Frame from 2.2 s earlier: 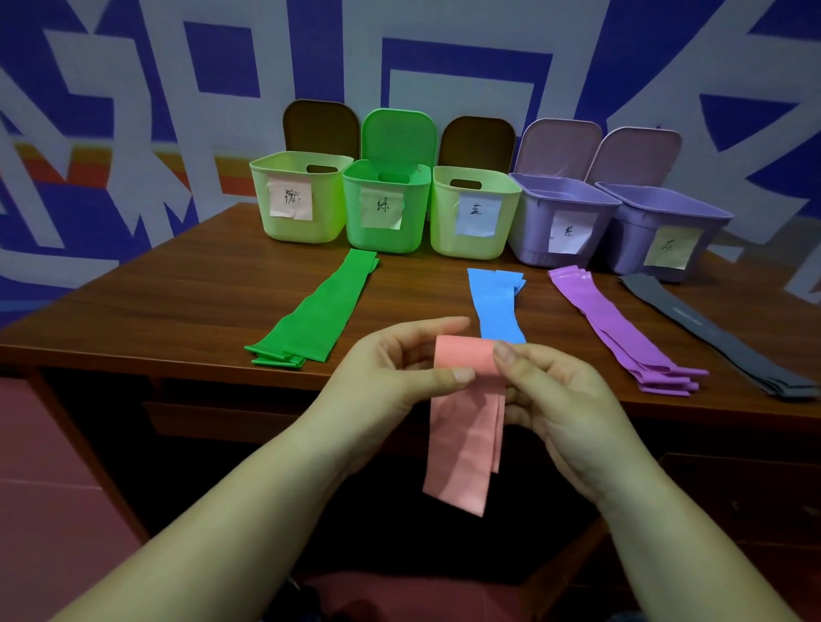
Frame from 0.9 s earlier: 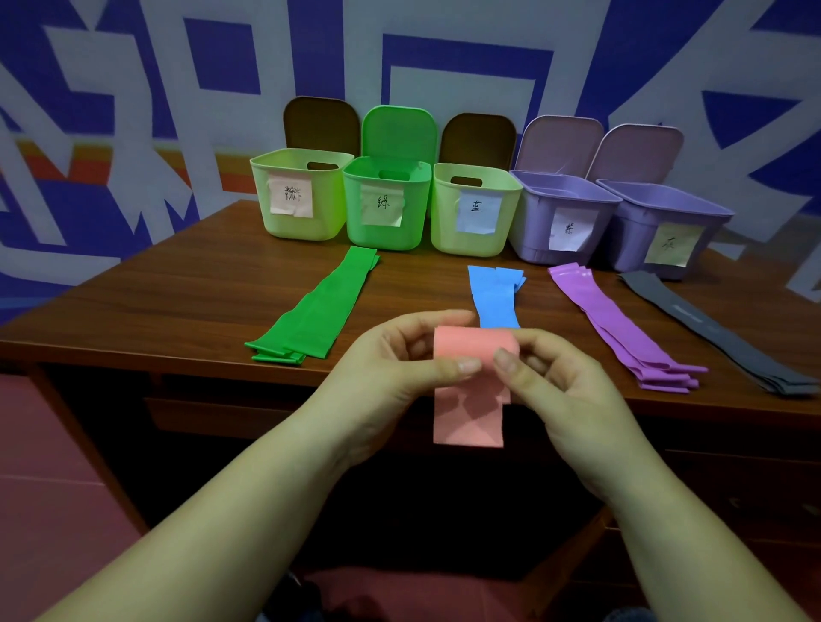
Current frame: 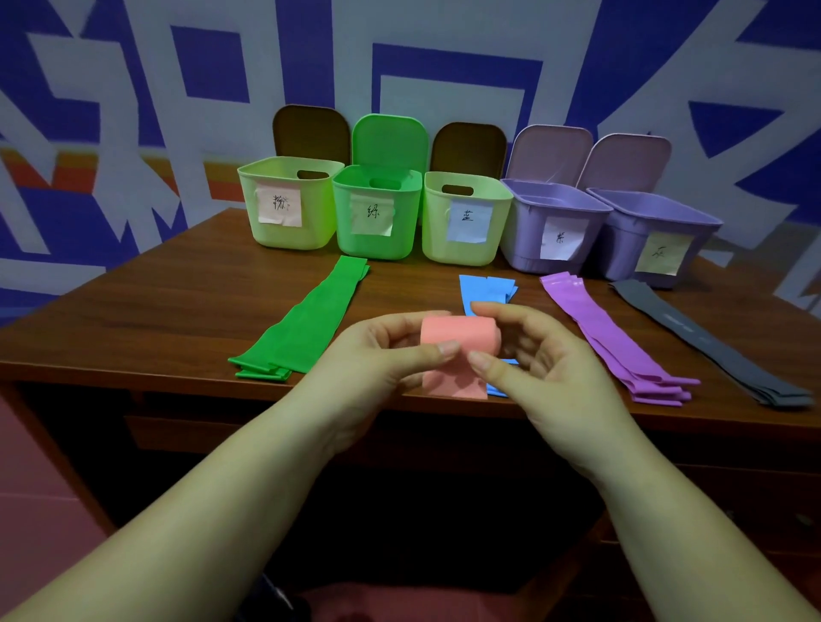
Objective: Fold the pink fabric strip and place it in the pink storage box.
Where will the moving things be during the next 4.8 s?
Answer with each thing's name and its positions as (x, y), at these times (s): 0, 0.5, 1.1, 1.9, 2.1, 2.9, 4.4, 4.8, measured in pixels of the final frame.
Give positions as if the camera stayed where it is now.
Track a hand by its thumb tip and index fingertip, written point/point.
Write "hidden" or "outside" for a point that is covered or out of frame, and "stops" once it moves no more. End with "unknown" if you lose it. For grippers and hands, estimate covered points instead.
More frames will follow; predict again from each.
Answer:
pink fabric strip: (459, 351) (444, 352) (430, 267) (378, 208) (378, 190) (369, 186) (312, 59) (311, 136)
left hand: (459, 355)/(464, 322) (436, 334)/(446, 317) (414, 262)/(421, 248) (408, 217)/(404, 199) (399, 189)/(404, 195) (358, 172)/(364, 168) (316, 69)/(312, 55) (322, 143)/(318, 138)
right hand: (461, 359)/(468, 310) (462, 343)/(458, 320) (432, 288)/(436, 273) (392, 256)/(391, 207) (396, 244)/(389, 199) (384, 200)/(380, 183) (323, 87)/(316, 72) (319, 152)/(317, 149)

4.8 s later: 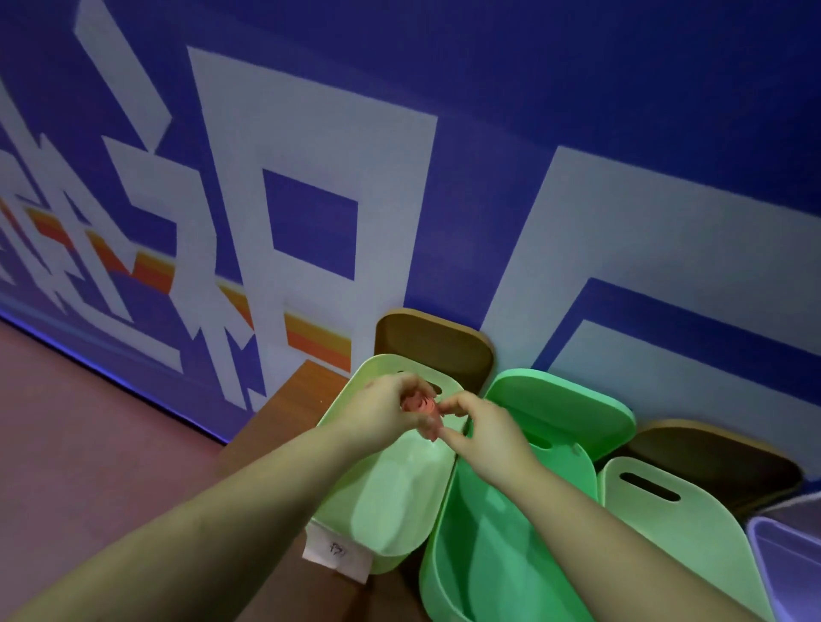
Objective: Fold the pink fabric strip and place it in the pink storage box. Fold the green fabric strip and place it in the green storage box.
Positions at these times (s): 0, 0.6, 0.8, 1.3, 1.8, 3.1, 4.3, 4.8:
pink fabric strip: (425, 414) (434, 423) (434, 434) (436, 440) (431, 434) (420, 465) stops
left hand: (439, 424)/(437, 396) (442, 432)/(442, 418) (439, 441)/(444, 426) (433, 441)/(445, 434) (433, 454)/(433, 422) outside/(477, 584) outside outside
right hand: (432, 427)/(432, 407) (439, 423)/(443, 389) (439, 424)/(442, 394) (439, 427)/(441, 400) (438, 429)/(439, 404) outside/(468, 602) outside outside

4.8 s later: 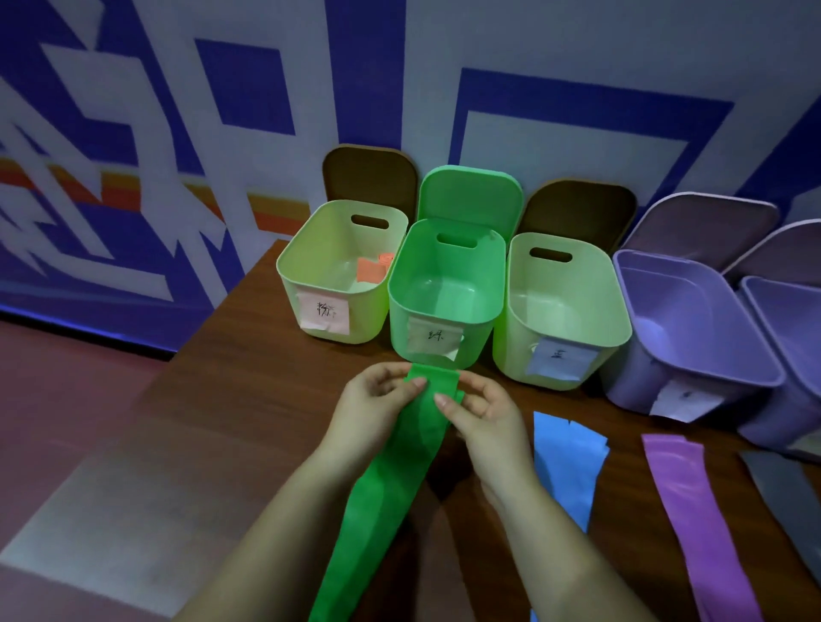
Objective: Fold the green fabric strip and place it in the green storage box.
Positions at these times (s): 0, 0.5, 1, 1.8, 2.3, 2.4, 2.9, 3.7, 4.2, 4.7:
green fabric strip bundle: (385, 487) outside outside outside outside outside outside outside outside outside
left hand: (422, 385)/(420, 374) (433, 546)/(434, 501) outside outside outside outside outside outside outside outside
right hand: (432, 399)/(449, 373) (447, 561)/(474, 540) outside outside outside outside outside outside outside outside

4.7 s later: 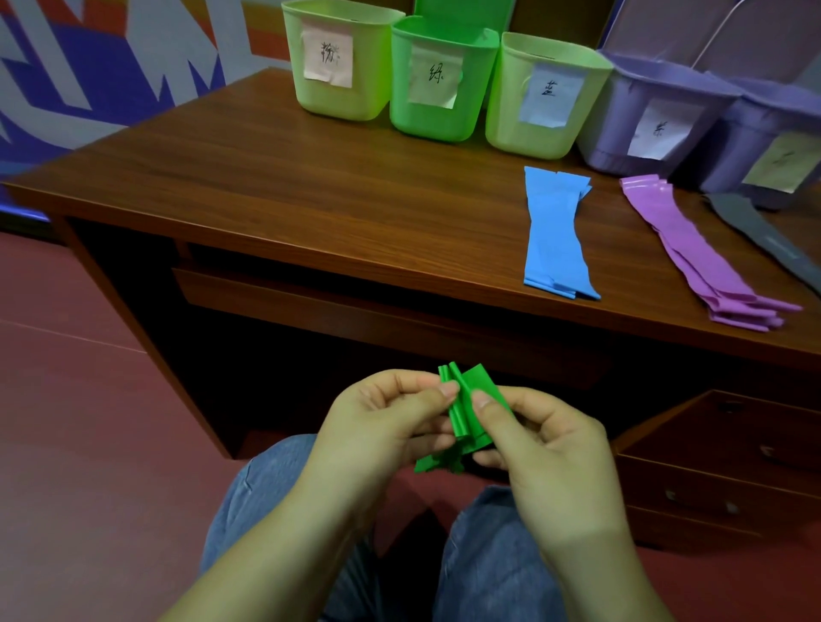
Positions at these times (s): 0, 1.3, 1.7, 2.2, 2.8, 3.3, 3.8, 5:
green fabric strip bundle: (464, 418) (451, 459) (451, 460) (447, 473) (479, 417) (500, 332) (511, 294) (457, 260)
left hand: (456, 386)/(458, 389) (464, 398)/(464, 398) (465, 393)/(462, 396) (445, 378)/(472, 391) (585, 302)/(640, 291) (576, 254)/(636, 276) (534, 277)/(584, 339) (454, 280)/(480, 313)
right hand: (469, 391)/(461, 393) (471, 398)/(450, 401) (467, 401)/(439, 403) (456, 409)/(448, 396) (554, 196)/(509, 214) (556, 81)/(564, 78) (548, 69)/(540, 83) (498, 94)/(498, 101)

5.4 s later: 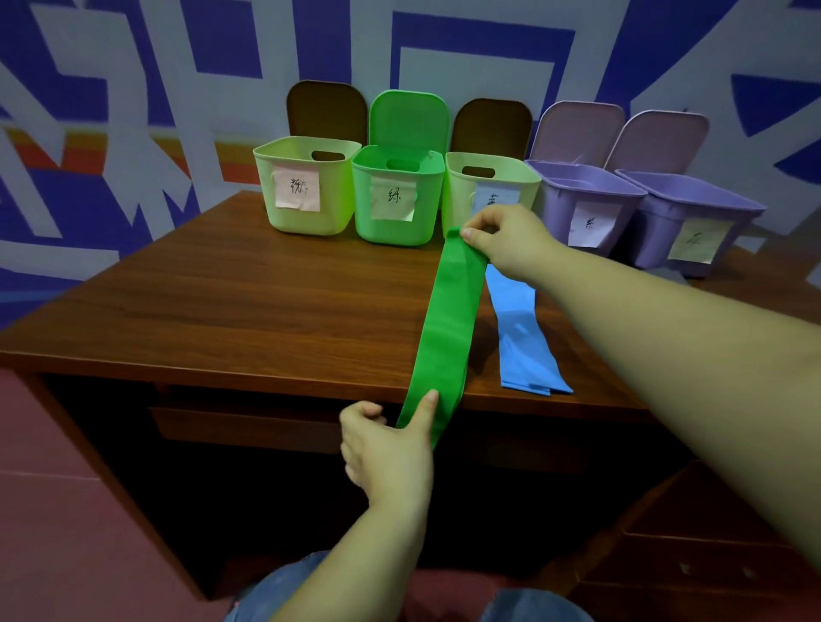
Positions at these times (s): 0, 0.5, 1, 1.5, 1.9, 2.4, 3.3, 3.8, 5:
green fabric strip bundle: (445, 336) (438, 357) (437, 367) (435, 371) (437, 362) stops
left hand: (428, 389)/(379, 406) (431, 284)/(418, 274) (438, 265)/(438, 268) (435, 273)/(436, 268) (434, 269)/(438, 261) (437, 272)/(439, 269) (438, 272)/(446, 266) (443, 271)/(446, 270) (441, 278)/(443, 274)
right hand: (462, 226)/(460, 230) (450, 243)/(447, 244) (440, 268)/(437, 265) (448, 262)/(445, 273) (446, 272)/(448, 267) (443, 280)/(448, 271) (442, 275)/(442, 272) (441, 281)/(447, 271) (443, 279)/(444, 285)

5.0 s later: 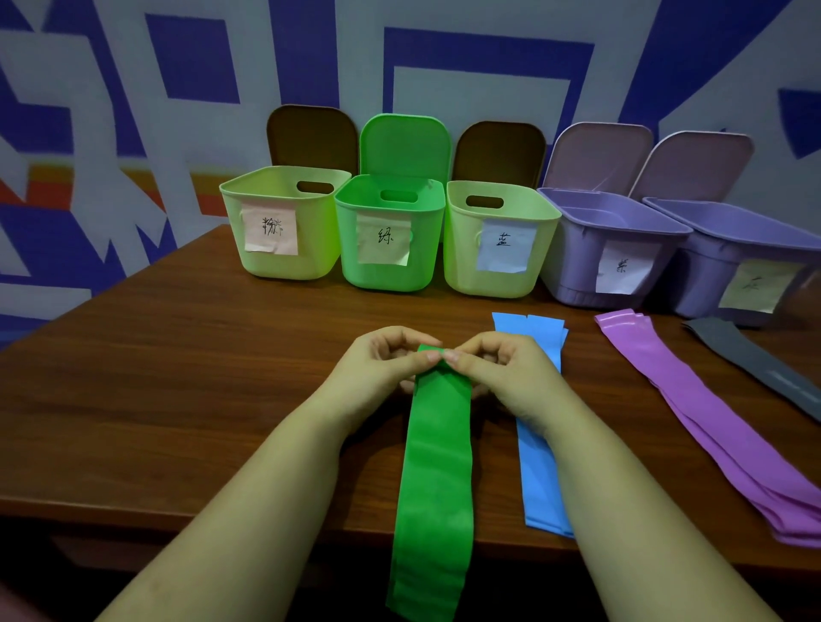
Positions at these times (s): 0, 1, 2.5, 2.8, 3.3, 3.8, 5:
green fabric strip bundle: (435, 477) (435, 485) (436, 500) (439, 505) (439, 514) (439, 524) (442, 520)
left hand: (440, 356)/(443, 348) (440, 362)/(447, 362) (443, 394)/(444, 373) (442, 383)/(450, 389) (442, 420)/(452, 384) (438, 408)/(455, 414) (445, 445)/(440, 360)
right hand: (442, 355)/(444, 361) (437, 375)/(441, 361) (459, 383)/(452, 381) (460, 397)/(461, 376) (461, 396)/(449, 402) (447, 426)/(446, 388) (484, 451)/(464, 420)

